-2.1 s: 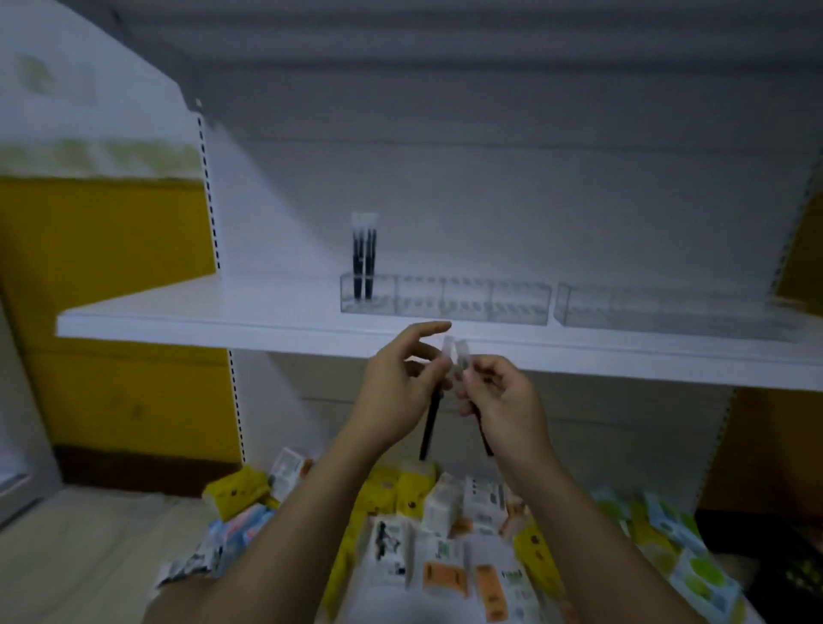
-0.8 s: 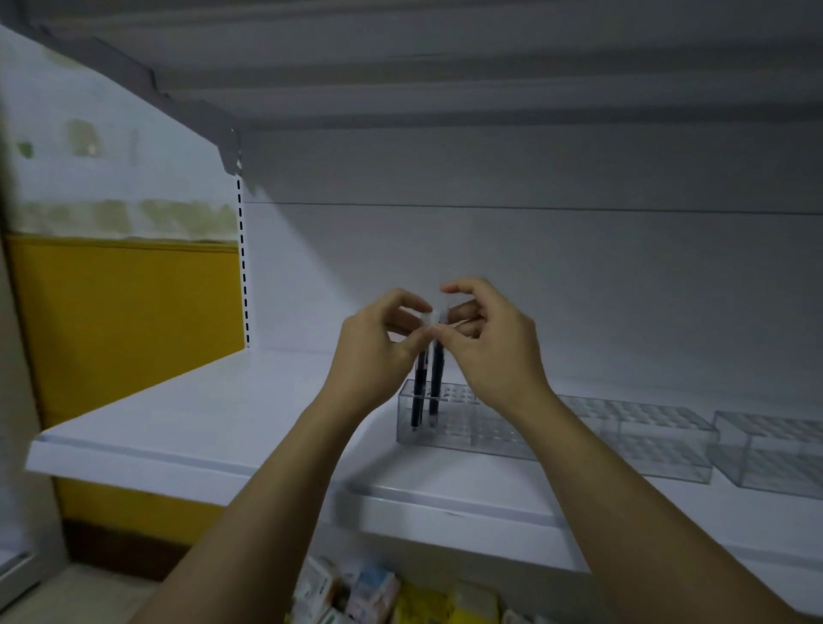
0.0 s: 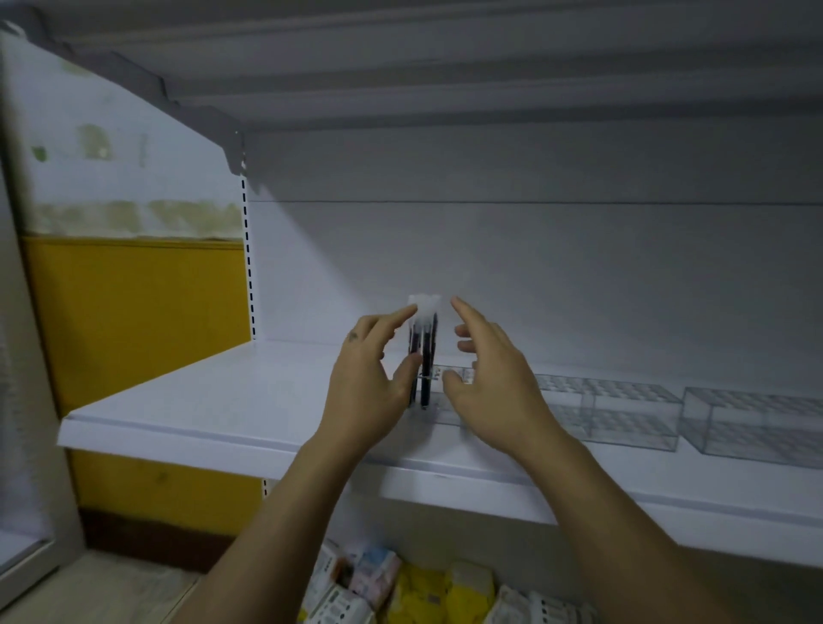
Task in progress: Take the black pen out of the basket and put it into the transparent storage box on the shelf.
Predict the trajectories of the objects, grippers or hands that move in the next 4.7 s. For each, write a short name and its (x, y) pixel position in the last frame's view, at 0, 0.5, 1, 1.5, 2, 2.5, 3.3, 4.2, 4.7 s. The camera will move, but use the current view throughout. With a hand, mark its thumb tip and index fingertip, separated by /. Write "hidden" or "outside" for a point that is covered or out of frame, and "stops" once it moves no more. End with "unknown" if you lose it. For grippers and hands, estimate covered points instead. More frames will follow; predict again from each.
black pen with clear cap: hidden hidden hidden hidden hidden hidden hidden outside (582, 551)
black pen with clear cap: hidden hidden hidden hidden hidden hidden hidden outside (676, 593)
left hand: (418, 353)/(415, 304) (510, 508)/(506, 466) outside outside outside outside outside outside (586, 551)/(612, 547)
right hand: (441, 369)/(451, 290) (540, 524)/(537, 451) outside outside outside outside outside outside (655, 582)/(645, 572)

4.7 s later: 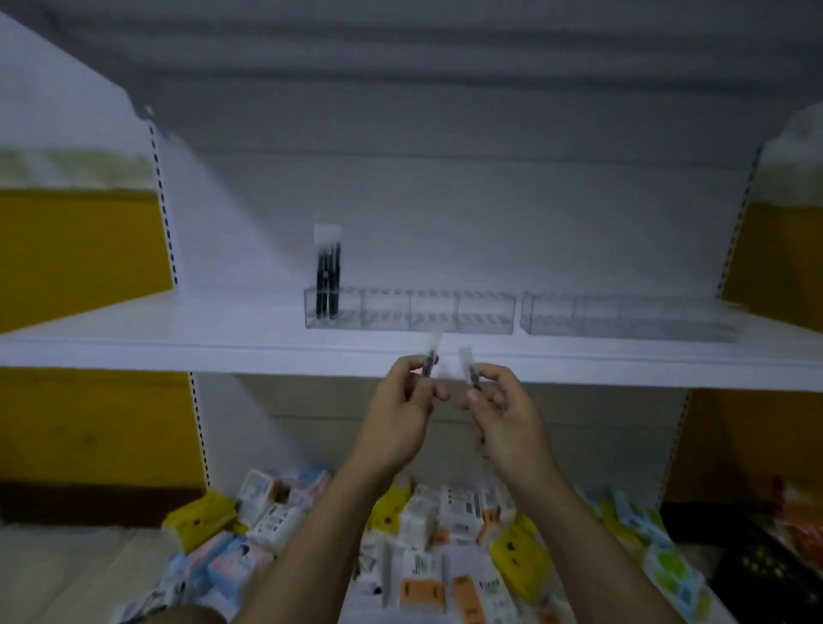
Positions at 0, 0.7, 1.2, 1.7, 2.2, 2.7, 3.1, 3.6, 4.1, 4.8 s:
black pen with clear cap: (426, 373) (367, 251) (352, 229) (346, 267) stops
black pen with clear cap: (477, 386) (416, 249) (380, 227) (367, 238) (369, 241) (356, 263) stops
left hand: (427, 371)/(443, 366) (380, 216)/(389, 178) (364, 192)/(363, 172) (355, 218)/(355, 217) (354, 231)/(354, 217) (345, 235)/(349, 217) (345, 242)/(347, 211) (356, 249)/(356, 204) (429, 444)/(425, 400) outside
right hand: (468, 385)/(461, 377) (406, 211)/(401, 204) (373, 194)/(388, 163) (358, 210)/(375, 181) (359, 218)/(373, 185) (350, 258)/(352, 201) (354, 267)/(353, 204) (377, 261)/(389, 203) (445, 439)/(447, 385) outside

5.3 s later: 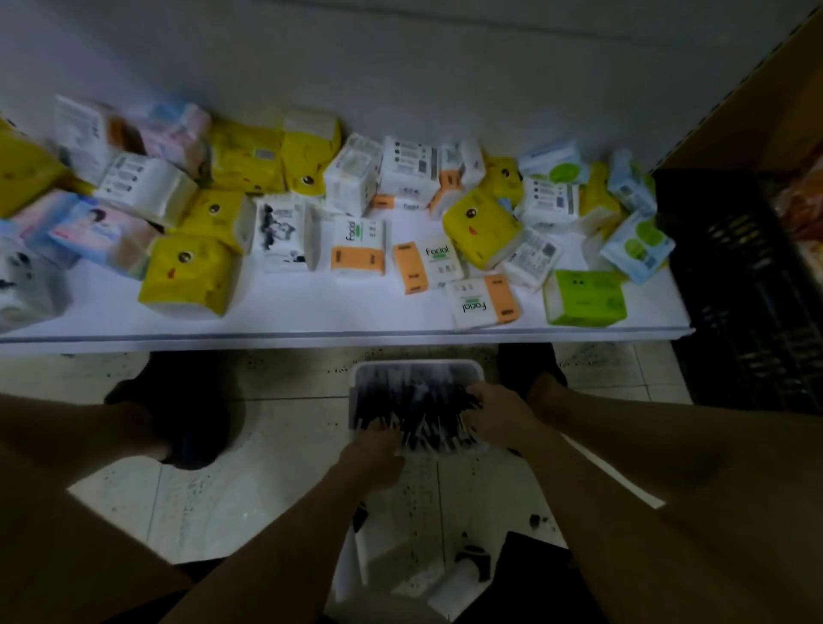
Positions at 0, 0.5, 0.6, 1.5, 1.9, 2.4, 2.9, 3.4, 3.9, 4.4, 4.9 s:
black pen with clear cap: hidden hidden hidden hidden hidden hidden (389, 363) (297, 149) hidden hidden hidden
black pen with clear cap: hidden hidden hidden hidden hidden hidden (432, 364) (396, 179) hidden hidden hidden
left hand: (400, 454)/(398, 440) (405, 437)/(404, 415) (408, 435)/(406, 409) (403, 415)/(403, 422) (401, 414)/(393, 423) (384, 419)/(387, 419) (385, 368)/(395, 390) (271, 116)/(314, 147) unknown
right hand: (465, 411)/(469, 392) (452, 405)/(454, 410) (443, 417)/(444, 417) (438, 434)/(438, 432) (433, 426)/(437, 419) (447, 413)/(451, 413) (436, 366)/(430, 386) (394, 181)/(361, 166) unknown

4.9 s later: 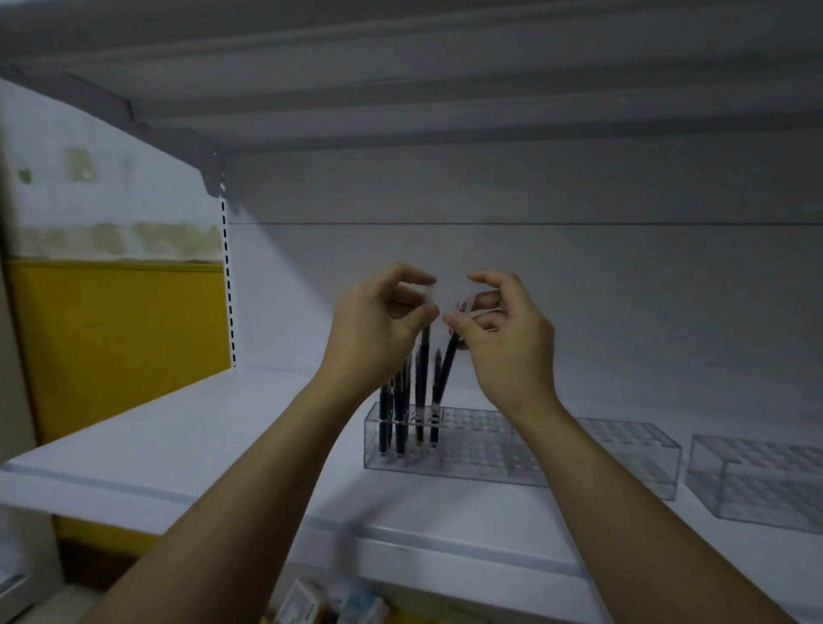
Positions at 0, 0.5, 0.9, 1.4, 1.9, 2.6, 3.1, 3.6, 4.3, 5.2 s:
black pen with clear cap: (424, 345) (418, 375) (419, 394) stops
black pen with clear cap: (451, 350) (434, 394) stops
left hand: (438, 302)/(437, 278) (427, 326)/(420, 311) (425, 346)/(424, 330) (423, 424)/(426, 371) outside outside outside outside outside outside
right hand: (445, 308)/(466, 273) (431, 362)/(420, 316) (448, 394)/(433, 314) (460, 441)/(464, 359) outside outside outside outside outside outside

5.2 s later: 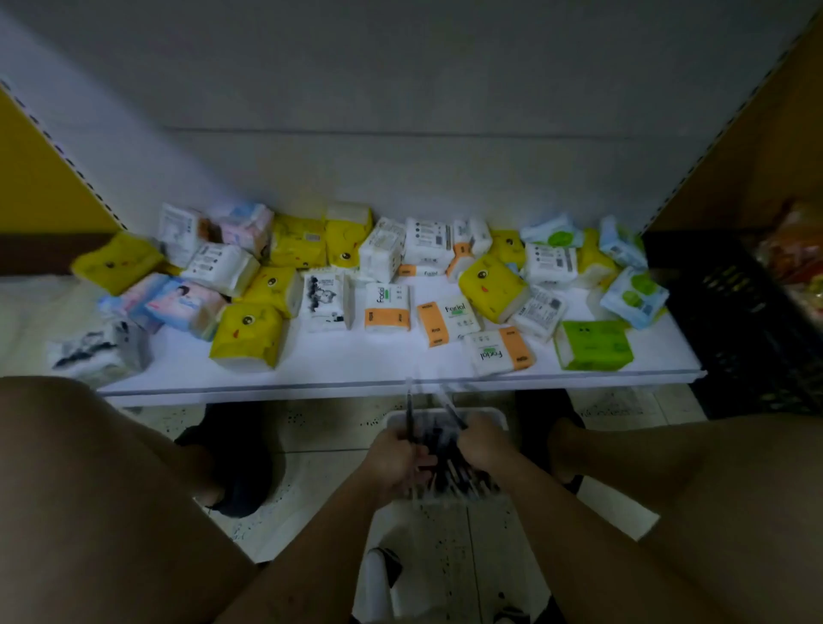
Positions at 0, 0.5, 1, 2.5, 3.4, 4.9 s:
black pen with clear cap: (410, 422) (376, 296) outside outside outside outside
black pen with clear cap: (459, 418) (435, 300) outside outside outside outside
left hand: (418, 452)/(435, 440) (373, 303)/(388, 314) outside unknown
right hand: (463, 435)/(455, 439) (429, 310)/(420, 309) outside unknown

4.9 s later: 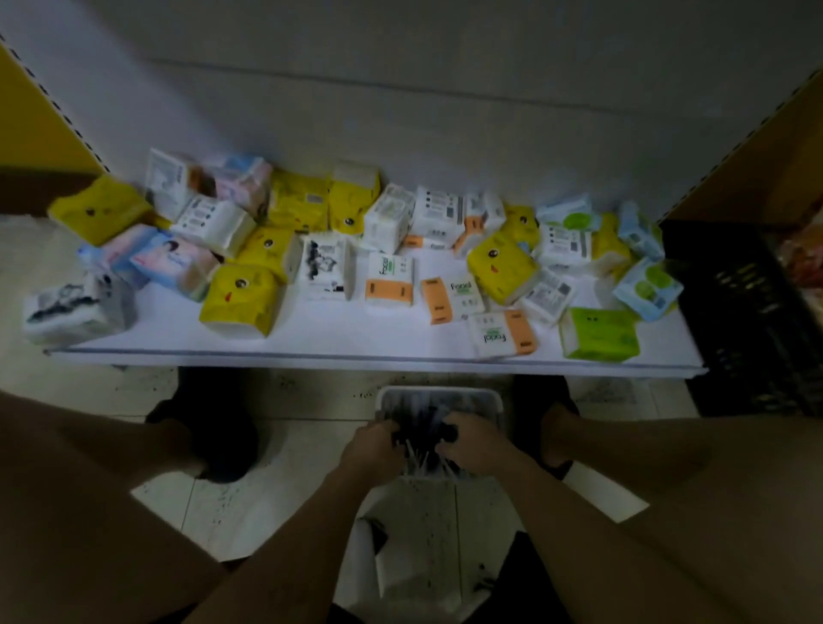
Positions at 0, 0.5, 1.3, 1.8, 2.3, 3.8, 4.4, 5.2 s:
black pen with beige end: hidden hidden hidden hidden (447, 431) outside hidden hidden
left hand: (401, 444)/(400, 438) (408, 465)/(405, 474) (415, 445)/(398, 441) (410, 443)/(400, 451) (403, 451)/(405, 460) outside unknown
right hand: (438, 445)/(446, 447) (436, 440)/(443, 446) (425, 457)/(422, 450) (437, 430)/(442, 446) (451, 446)/(454, 446) outside unknown

